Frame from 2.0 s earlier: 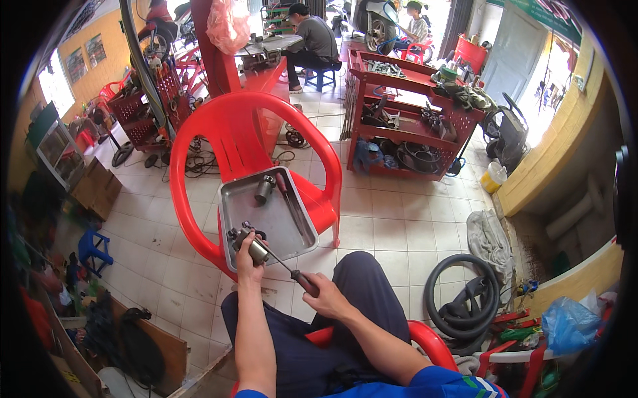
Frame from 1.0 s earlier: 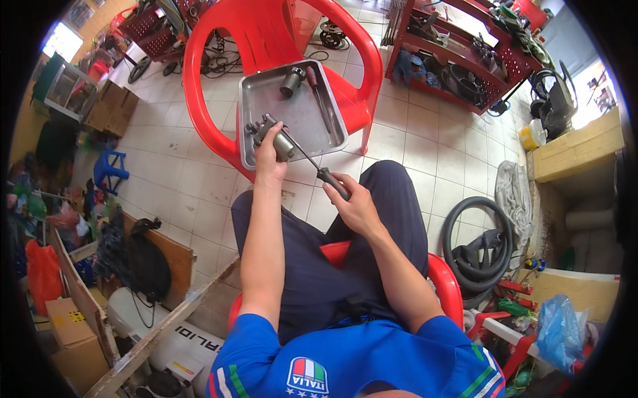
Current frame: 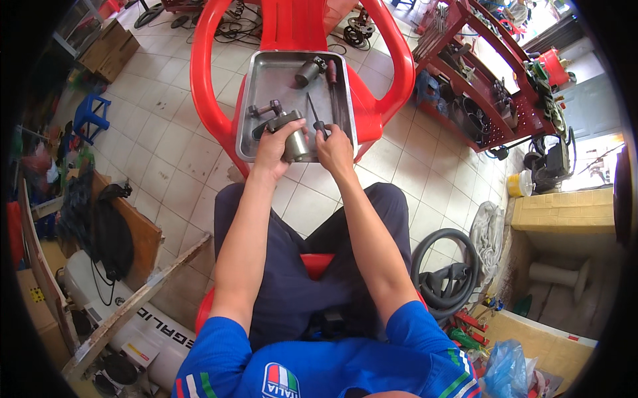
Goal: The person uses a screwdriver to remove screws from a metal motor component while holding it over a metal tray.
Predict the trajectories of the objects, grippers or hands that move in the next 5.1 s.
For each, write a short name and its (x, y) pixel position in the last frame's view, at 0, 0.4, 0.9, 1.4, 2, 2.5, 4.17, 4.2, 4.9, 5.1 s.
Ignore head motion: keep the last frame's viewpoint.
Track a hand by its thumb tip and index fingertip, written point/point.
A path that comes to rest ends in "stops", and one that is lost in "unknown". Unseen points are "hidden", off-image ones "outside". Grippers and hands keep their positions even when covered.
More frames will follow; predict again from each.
olive-gray metal starter motor: (292, 138) (307, 142) (317, 139) (346, 139) (366, 135) (363, 135) (358, 145) stops
long screwdriver with red and black handle: (318, 123) (315, 121) (334, 106) (334, 106) (319, 117) (314, 142) (338, 205) stops
left hand: (302, 122)/(298, 119) (318, 131)/(308, 124) (337, 131)/(311, 114) (353, 114)/(329, 108) (325, 123)/(311, 132) (316, 152)/(307, 145) (338, 215)/(328, 200) stops
right hand: (318, 131)/(328, 129) (313, 139)/(324, 131) (355, 111)/(319, 115) (373, 113)/(337, 107) (395, 115)/(363, 115) (395, 119)/(360, 115) (381, 122)/(355, 127) stops

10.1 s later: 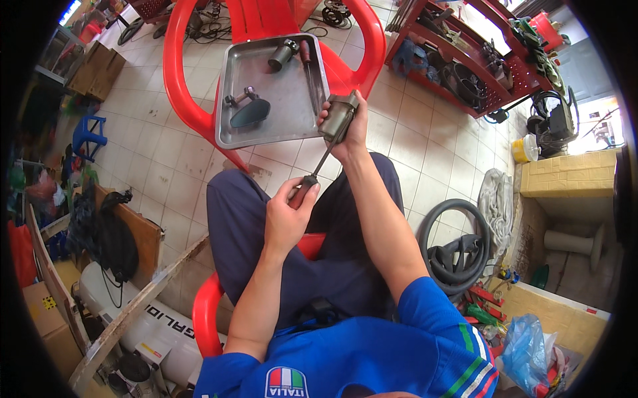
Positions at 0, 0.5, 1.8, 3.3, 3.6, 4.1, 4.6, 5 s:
olive-gray metal starter motor: (338, 117) (330, 115) (322, 70) (360, 133) (329, 167) (360, 172) (389, 192) (387, 179)
long screwdriver with red and black handle: (310, 180) (306, 179) (278, 111) (198, 202) (184, 257) (193, 270) (216, 256) (248, 252)
left hand: (315, 187)/(306, 182) (314, 187)/(296, 179) (283, 119)/(271, 113) (184, 234)/(155, 202) (184, 281)/(157, 256) (173, 283)/(144, 258) (190, 277)/(155, 259) (222, 280)/(202, 246)
right hand: (359, 91)/(333, 99) (354, 89)/(322, 99) (343, 47)/(321, 55) (436, 124)/(384, 94) (405, 140)/(357, 125) (439, 155)/(382, 133) (467, 179)/(418, 155) (455, 171)/(409, 149)

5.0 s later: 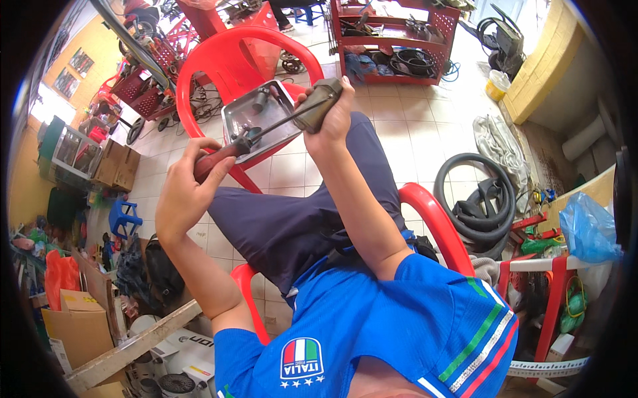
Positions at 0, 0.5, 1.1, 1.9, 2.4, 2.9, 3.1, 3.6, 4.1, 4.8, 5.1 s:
olive-gray metal starter motor: (317, 105) (324, 101) (331, 98) (325, 101) (329, 100) (332, 101) (339, 100) (342, 99) (337, 99) (328, 100) (298, 111)
long screwdriver with red and black handle: (242, 145) (253, 144) (260, 143) (250, 141) (251, 136) (256, 137) (269, 137) (277, 136) (266, 136) (275, 153) (256, 180)
left hand: (229, 162)/(219, 151) (238, 165)/(222, 155) (251, 164)/(226, 148) (239, 166)/(218, 150) (239, 160)/(218, 144) (243, 159)/(221, 147) (256, 153)/(233, 143) (265, 155)/(235, 139) (247, 148)/(236, 151) (250, 165)/(251, 151) (249, 205)/(241, 187)
right hand: (349, 78)/(318, 85) (357, 77)/(326, 83) (366, 77)/(334, 80) (359, 78)/(328, 82) (361, 78)/(330, 83) (363, 78)/(333, 83) (370, 79)/(341, 83) (375, 78)/(345, 81) (369, 79)/(341, 81) (359, 80)/(332, 83) (326, 84)/(299, 94)

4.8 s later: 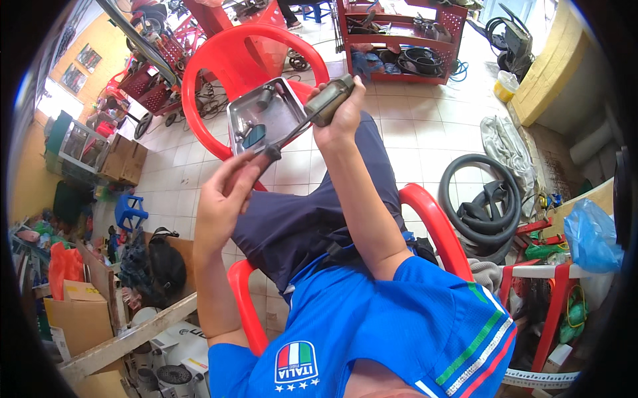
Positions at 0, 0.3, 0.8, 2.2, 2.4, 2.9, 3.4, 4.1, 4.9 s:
olive-gray metal starter motor: (329, 99) (299, 110) (299, 111) (287, 121) (297, 117) stops
long screwdriver with red and black handle: (272, 152) (254, 178) (267, 185) (236, 183) (248, 179) (248, 183) (247, 178) stops
left hand: (247, 163)/(249, 150) (247, 202)/(239, 185) (258, 210)/(258, 192) (202, 201)/(215, 193) (230, 203)/(231, 191) (217, 208)/(224, 192) (228, 209)/(220, 198) (208, 210)/(212, 192) (226, 208)/(211, 190)
right hand: (360, 79)/(333, 82) (327, 83)/(299, 93) (325, 84)/(301, 93) (309, 91)/(286, 100) (320, 88)/(297, 95) (317, 88)/(292, 94) (320, 87)/(296, 92) (317, 89)/(294, 96) (322, 87)/(297, 93)

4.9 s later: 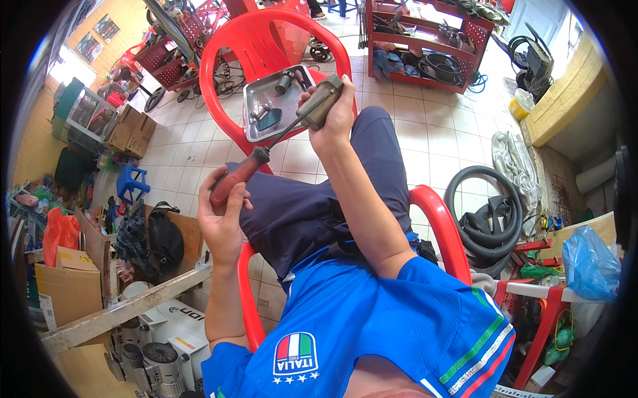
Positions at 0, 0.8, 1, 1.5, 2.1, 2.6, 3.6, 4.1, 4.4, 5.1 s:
olive-gray metal starter motor: (320, 102) (326, 98) (321, 99) (322, 101) (316, 104) (313, 106) (309, 110) (298, 114) (298, 116) (293, 120)
long screwdriver with red and black handle: (260, 155) (280, 164) (267, 158) (263, 152) (259, 157) (266, 165) (262, 157) (266, 172) (263, 162) (265, 166)
left hand: (238, 186)/(224, 166) (266, 197)/(264, 173) (258, 193)/(244, 167) (233, 183)/(226, 161) (241, 188)/(228, 172) (250, 200)/(224, 179) (255, 198)/(242, 191) (261, 217)/(245, 208) (256, 213)/(233, 207) (266, 221)/(242, 210)
right hand: (348, 77)/(322, 81) (354, 74)/(327, 79) (351, 74)/(324, 81) (351, 76)/(326, 81) (344, 80)/(318, 77) (339, 81)/(314, 79) (333, 82)/(308, 89) (321, 86)/(297, 96) (320, 88)/(294, 99) (314, 92)/(289, 105)

